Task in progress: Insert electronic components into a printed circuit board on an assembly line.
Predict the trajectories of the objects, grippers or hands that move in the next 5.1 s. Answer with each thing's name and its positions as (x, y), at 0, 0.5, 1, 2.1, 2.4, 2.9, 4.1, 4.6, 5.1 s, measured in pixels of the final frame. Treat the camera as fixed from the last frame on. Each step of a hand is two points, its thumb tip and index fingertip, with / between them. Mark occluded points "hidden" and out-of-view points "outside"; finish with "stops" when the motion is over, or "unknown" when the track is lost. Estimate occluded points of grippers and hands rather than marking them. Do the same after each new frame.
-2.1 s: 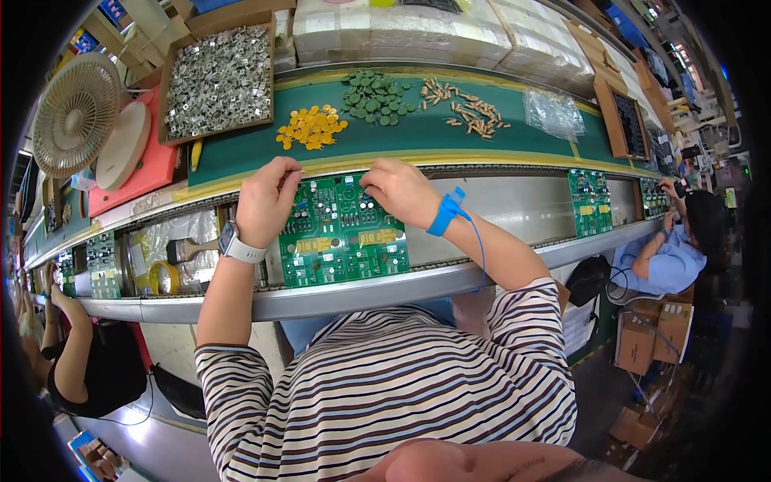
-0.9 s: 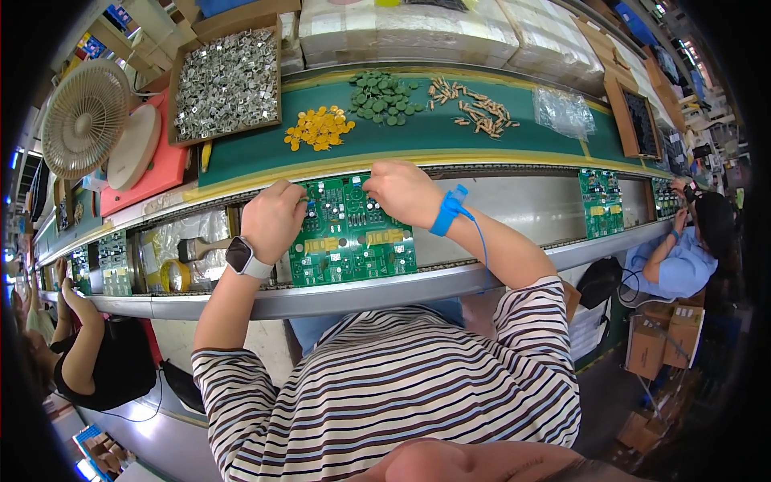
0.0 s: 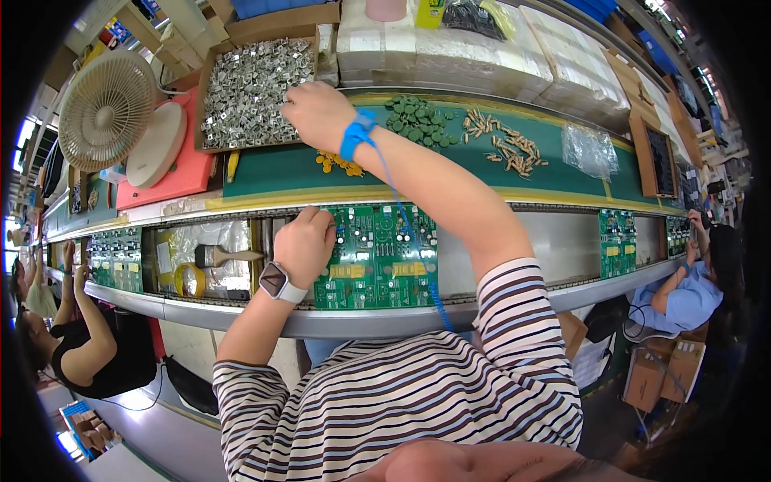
left hand: (329, 230)/(327, 225) (330, 237)/(328, 231) (329, 236)/(328, 230) (329, 237)/(329, 231) (329, 235)/(331, 229) (255, 111)/(248, 105) (322, 194)/(323, 187) (352, 256)/(353, 252) (358, 259)/(359, 252)
right hand: (297, 119)/(292, 117) (281, 121)/(278, 116) (277, 121)/(278, 119) (278, 120)/(277, 118) (282, 117)/(279, 114) (409, 192)/(404, 180) (368, 177)/(365, 171) (296, 107)/(296, 103) (294, 107)/(293, 102)

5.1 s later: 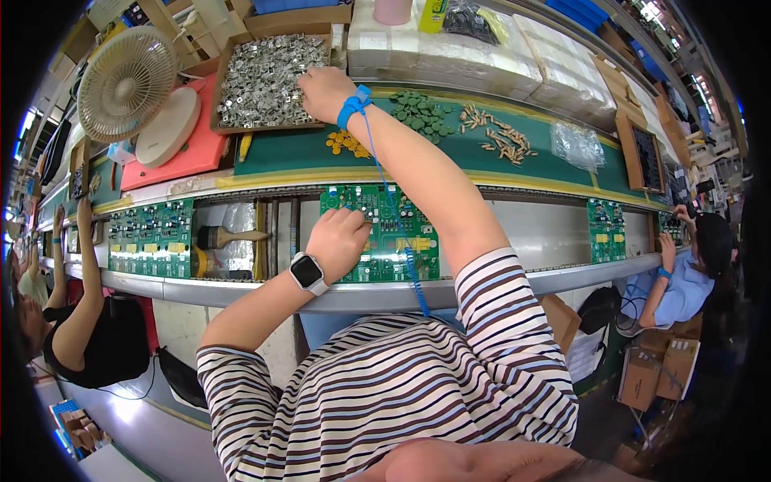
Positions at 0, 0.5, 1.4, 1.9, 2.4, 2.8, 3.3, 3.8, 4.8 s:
left hand: (363, 238)/(365, 231) (270, 99)/(267, 96) (399, 279)/(399, 273) (396, 278)/(399, 275) (397, 291)/(406, 279) (282, 120)/(278, 120) (266, 97)/(260, 92) (334, 275)/(344, 265) (334, 297)/(340, 279)
right hand: (309, 96)/(308, 92) (378, 180)/(377, 168) (429, 282)/(431, 281) (373, 170)/(375, 162) (301, 94)/(302, 94) (288, 94)/(289, 92) (303, 91)/(301, 88) (370, 280)/(366, 273) (377, 284)/(368, 278)

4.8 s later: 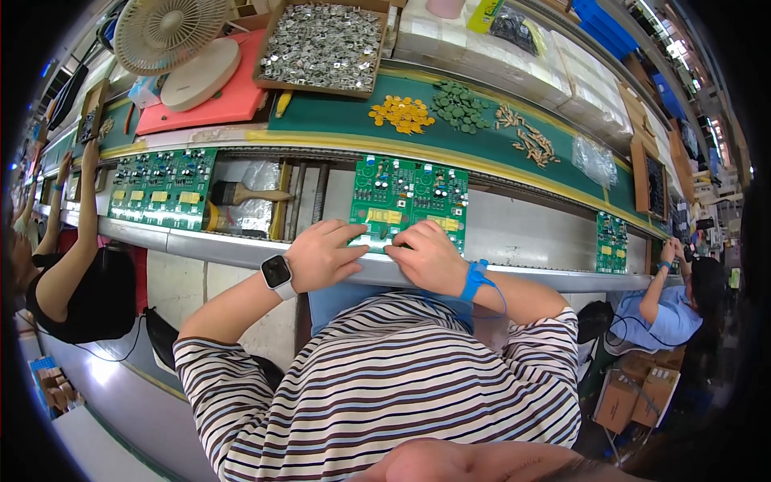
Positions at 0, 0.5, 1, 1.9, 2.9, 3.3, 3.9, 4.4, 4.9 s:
green printed circuit board: (410, 207) (415, 203) (503, 220) (609, 241) stops
green printed circuit board: (183, 188) (183, 188) (205, 188) (399, 210) stops
left hand: (354, 268)/(364, 250) (254, 202)/(239, 165) (205, 204)/(175, 187) (375, 122)/(367, 118) (378, 193)/(375, 191) stops
right hand: (400, 260)/(392, 252) (339, 247)/(330, 226) (427, 251)/(433, 237) (561, 234)/(564, 232) (415, 127)/(415, 126) (423, 134)/(421, 130) (447, 206)/(449, 203) stops

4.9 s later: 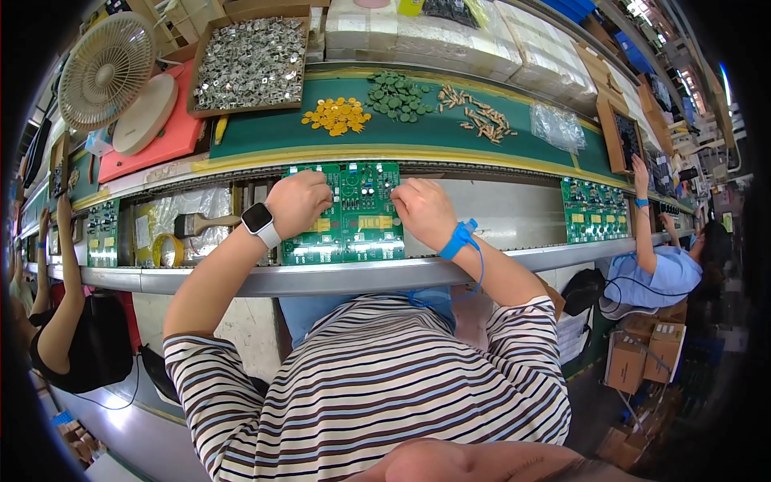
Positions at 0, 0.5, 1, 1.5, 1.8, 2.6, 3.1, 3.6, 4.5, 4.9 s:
left hand: (325, 206)/(321, 204) (325, 204)/(321, 202) (364, 184)/(360, 178) (420, 130)/(426, 128) (416, 137)/(416, 133) (323, 162)/(327, 151) (314, 180)/(316, 170) (313, 188)/(316, 180) (310, 186)/(310, 181) (307, 186)/(308, 181)
right hand: (397, 201)/(398, 200) (395, 203)/(395, 203) (451, 131)/(453, 130) (442, 140)/(445, 138) (449, 137)/(449, 135) (387, 183)/(382, 180) (386, 185)/(383, 181) (385, 181)/(383, 179) (395, 119)/(395, 104) (399, 121)/(398, 118)

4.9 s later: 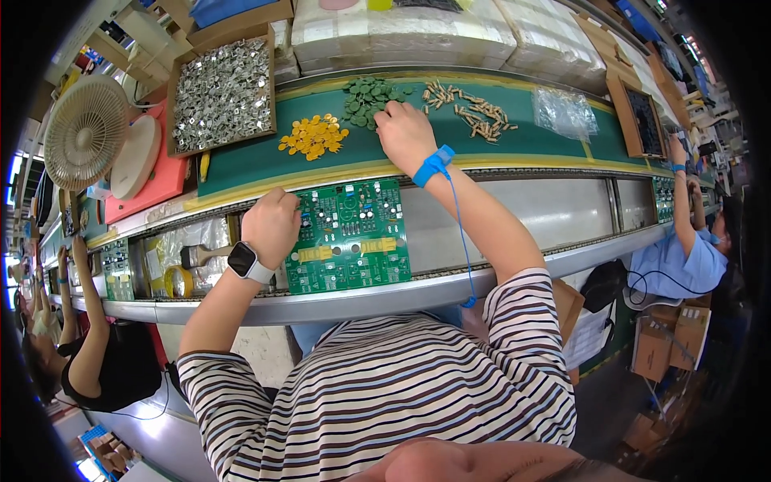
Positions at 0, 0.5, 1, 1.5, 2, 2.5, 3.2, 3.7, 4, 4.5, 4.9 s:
left hand: (295, 213)/(294, 207) (293, 213)/(293, 208) (293, 212)/(294, 207) (294, 207)/(297, 190) (296, 261)/(301, 247) (317, 274)/(319, 262) (319, 273)/(320, 264) (319, 276)/(319, 275) (320, 275)/(320, 274) (256, 158)/(258, 146) (232, 105)/(228, 101)
right hand: (385, 129)/(383, 126) (385, 130)/(383, 126) (393, 133)/(389, 131) (366, 157)/(355, 144) (391, 125)/(398, 117) (396, 177)/(394, 171) (397, 265)/(393, 253) (397, 266)/(395, 258) (394, 266)/(397, 264) (300, 156)/(305, 155) (249, 98)/(244, 96)

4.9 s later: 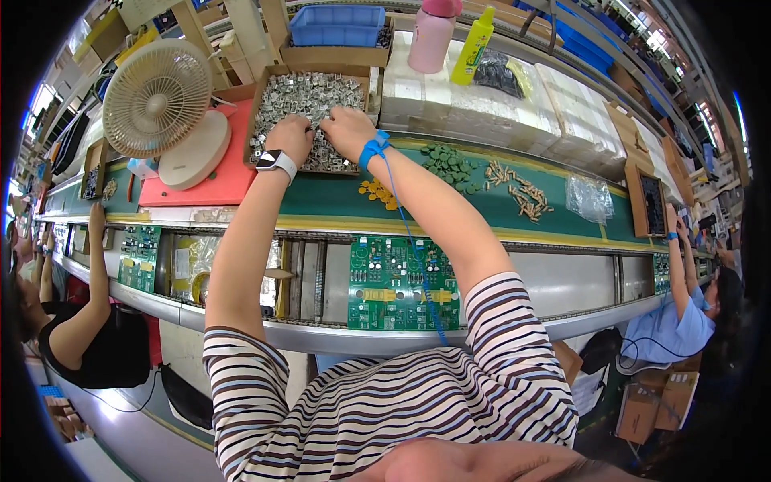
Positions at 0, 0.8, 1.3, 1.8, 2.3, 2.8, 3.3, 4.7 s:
small square metal terminal: hidden (443, 240) (463, 251) (447, 272) (450, 312) hidden hidden hidden
left hand: (310, 133)/(306, 127) (347, 185)/(341, 176) (383, 287)/(390, 280) (391, 288)/(399, 276) (412, 308)/(406, 319) (390, 312)/(397, 311) (377, 302)/(380, 294) (415, 335)/(417, 329)
right hand: (329, 132)/(325, 128) (447, 247)/(442, 238) (462, 259)/(461, 245) (449, 280)/(448, 268) (454, 319)/(457, 310) (452, 286)/(453, 284) stops

